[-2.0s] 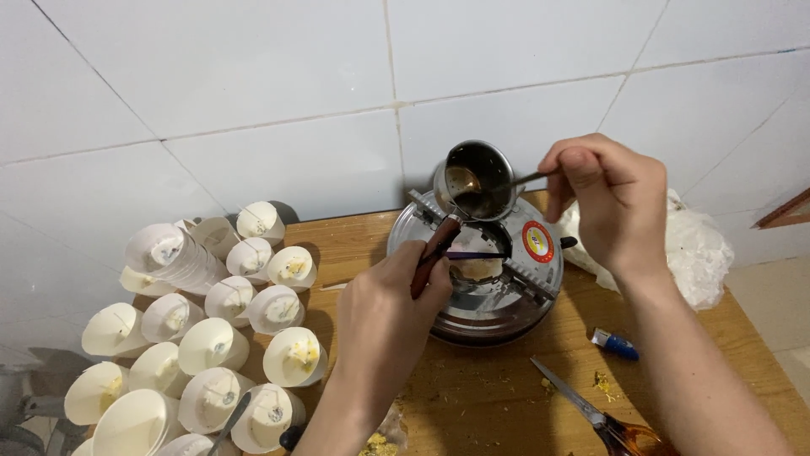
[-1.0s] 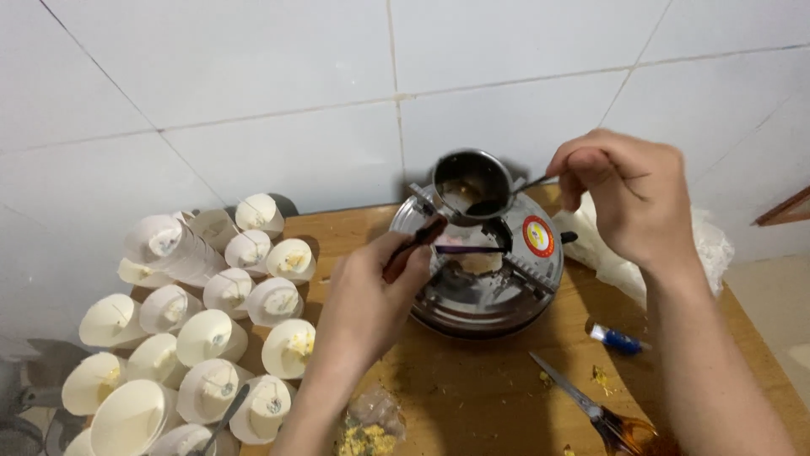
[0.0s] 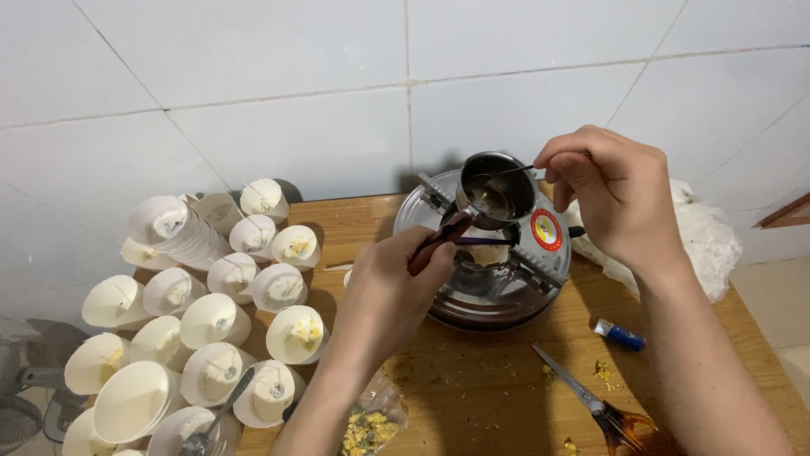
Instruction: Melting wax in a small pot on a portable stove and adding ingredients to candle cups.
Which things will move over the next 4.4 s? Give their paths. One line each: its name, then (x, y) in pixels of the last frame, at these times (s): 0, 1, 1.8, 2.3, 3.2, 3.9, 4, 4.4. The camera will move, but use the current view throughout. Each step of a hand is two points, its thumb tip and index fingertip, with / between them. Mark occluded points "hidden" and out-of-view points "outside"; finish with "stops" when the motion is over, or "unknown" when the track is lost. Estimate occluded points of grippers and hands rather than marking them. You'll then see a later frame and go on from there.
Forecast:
small steel pot with wooden handle: (495, 191) (496, 186) (495, 188) (495, 190) (500, 186) (515, 156) (511, 148) (524, 154)
long metal spoon: (529, 167) (542, 182) (544, 185) (553, 180) (550, 180) (602, 128) (598, 126) (589, 128)
left hand: (449, 250)/(432, 283) (449, 250)/(437, 282) (451, 251)/(440, 284) (451, 248)/(432, 285) (450, 247)/(443, 278) (439, 253)/(425, 266) (434, 246)/(422, 256) (440, 242)/(433, 248)
right hand: (559, 146)/(541, 171) (583, 146)/(556, 172) (585, 148)/(558, 172) (591, 139)/(571, 168) (592, 142)/(572, 167) (708, 147)/(662, 141) (698, 144)/(654, 142) (657, 136)/(616, 139)

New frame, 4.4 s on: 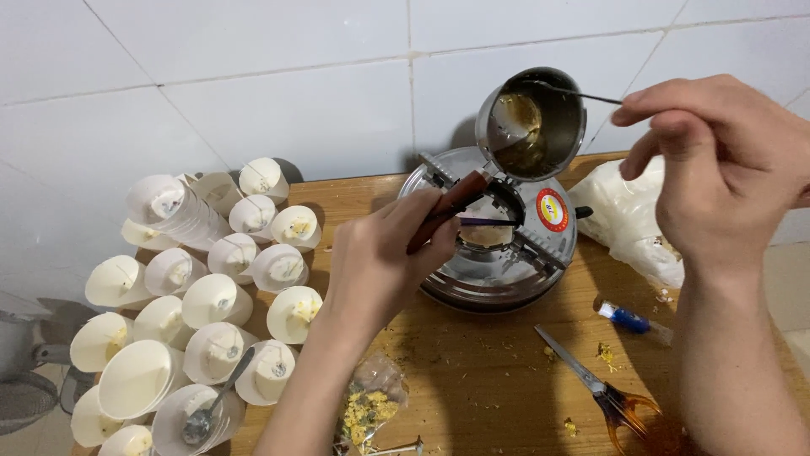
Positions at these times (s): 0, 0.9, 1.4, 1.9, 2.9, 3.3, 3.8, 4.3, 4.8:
small steel pot with wooden handle: (530, 128) (517, 136) (517, 132) (499, 129) (472, 167) (473, 147) (497, 144) (498, 144) (481, 132)
long metal spoon: (601, 99) (581, 124) (582, 116) (580, 97) (559, 131) (559, 126) (569, 117) (561, 121) (558, 118)
left hand: (440, 221)/(433, 228) (441, 223)/(435, 235) (438, 223)/(434, 233) (429, 215)/(415, 245) (428, 204)/(377, 255) (420, 201)/(390, 255) (427, 220)/(406, 266) (426, 219)/(398, 261) (416, 211)/(400, 252)
right hand: (676, 106)/(630, 111) (654, 139)/(601, 142) (647, 131)/(598, 138) (662, 117)/(609, 113) (621, 118)/(593, 130) (640, 111)/(603, 119) (627, 101)/(590, 112) (606, 105)/(574, 123) (625, 116)/(586, 125)

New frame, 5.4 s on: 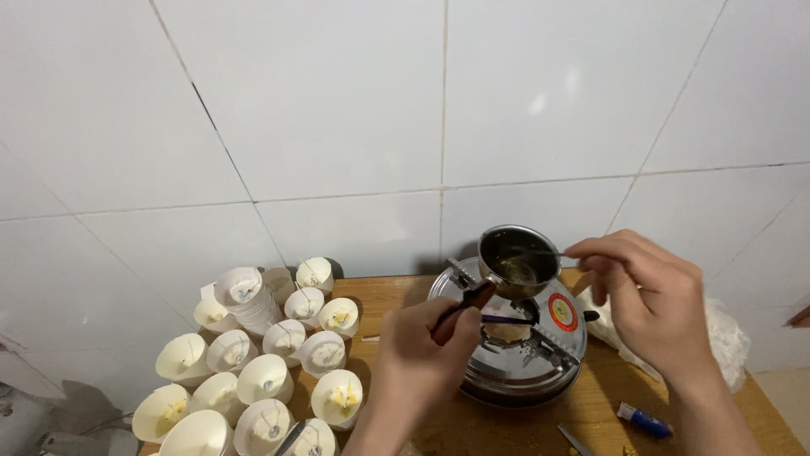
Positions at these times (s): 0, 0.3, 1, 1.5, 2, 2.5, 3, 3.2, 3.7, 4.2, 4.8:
long metal spoon: (559, 255) (568, 266) (562, 257) (575, 273) (586, 264) (590, 262) (590, 273) (578, 258) (587, 264) (587, 268) (572, 269)
right hand: (603, 256)/(569, 259) (611, 258)/(586, 268) (599, 262)/(579, 265) (603, 272)/(592, 275) (615, 258)/(599, 268) (628, 247)/(609, 261) (639, 249)/(619, 263) (620, 243)/(601, 256) (625, 240)/(605, 257) (631, 244)/(607, 257) (611, 254)/(587, 263)

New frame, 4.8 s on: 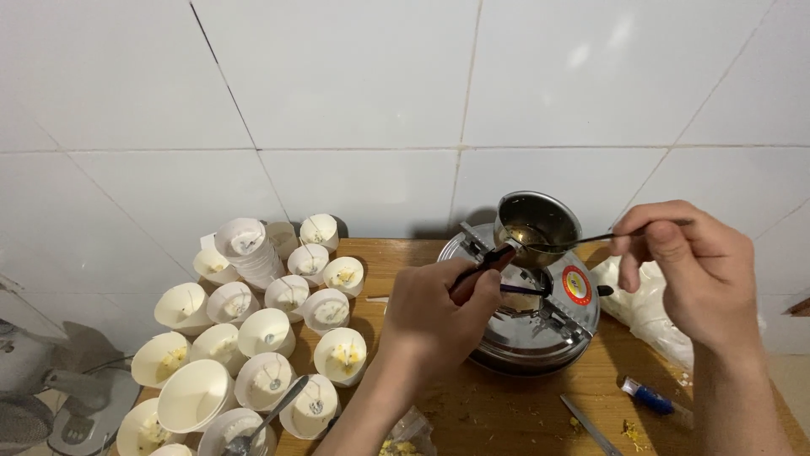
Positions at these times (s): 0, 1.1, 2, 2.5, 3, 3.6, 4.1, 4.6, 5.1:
long metal spoon: (604, 237) (611, 239) (615, 238) (591, 225) (589, 227) (604, 228) (626, 240) (606, 231) (598, 221)
right hand: (652, 222)/(621, 232) (656, 220)/(629, 230) (661, 214)/(631, 228) (628, 216)/(607, 222) (626, 219)/(606, 226) (645, 217)/(626, 226) (679, 222)/(652, 225) (654, 219)/(628, 220) (645, 210)/(621, 215)

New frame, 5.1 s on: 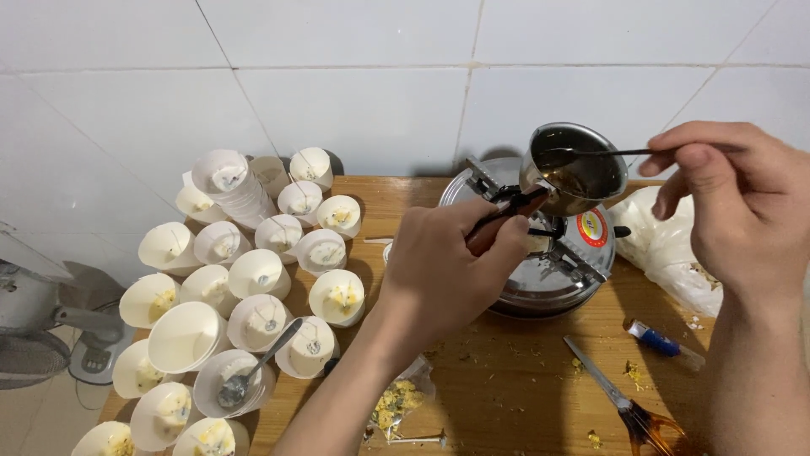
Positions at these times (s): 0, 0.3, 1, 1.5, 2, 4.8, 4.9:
small steel pot with wooden handle: (573, 168) (569, 170) (569, 169) (569, 168) (588, 156) (575, 150) (582, 155)
long metal spoon: (633, 152) (667, 169) (659, 172) (632, 169) (666, 140) (654, 154) (651, 158)
left hand: (519, 224)/(475, 262) (519, 223)/(471, 263) (518, 223)/(474, 261) (517, 223)/(470, 262) (515, 227)/(485, 259) (517, 216)/(488, 247) (522, 217)/(490, 252)
right hand: (695, 137)/(662, 145) (737, 140)/(697, 151) (727, 150)/(684, 155) (687, 155)/(656, 159) (739, 133)/(701, 137) (714, 118)/(695, 129) (701, 121)/(686, 133)

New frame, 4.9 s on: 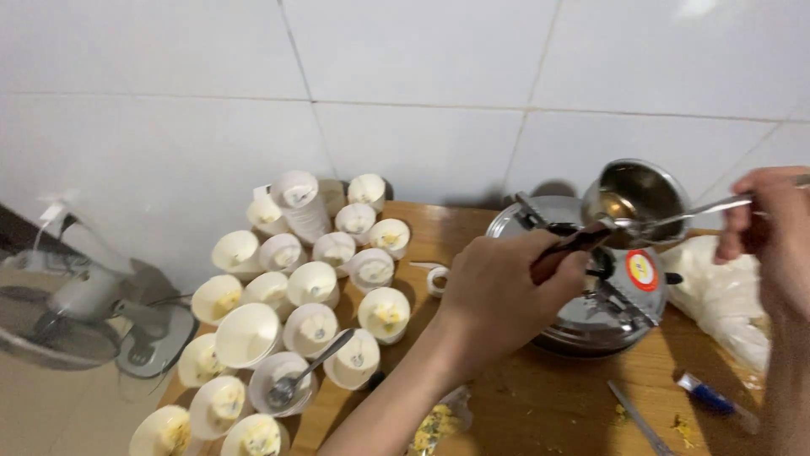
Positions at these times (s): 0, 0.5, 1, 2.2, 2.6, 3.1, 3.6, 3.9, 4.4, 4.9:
long metal spoon: (702, 210) (746, 185) (742, 193) (749, 181) (685, 207) (714, 190) (699, 204) (674, 207) (752, 181) (692, 207)
left hand: (574, 257)/(540, 288) (568, 259)/(547, 293) (568, 265)/(541, 287) stops
right hand: (756, 179)/(740, 189) outside/(807, 180) outside/(786, 191) outside/(802, 175) (734, 175)/(716, 191) (786, 159)/(763, 177) (768, 173)/(737, 196) (720, 179)/(706, 191) outside (743, 178)/(725, 192)

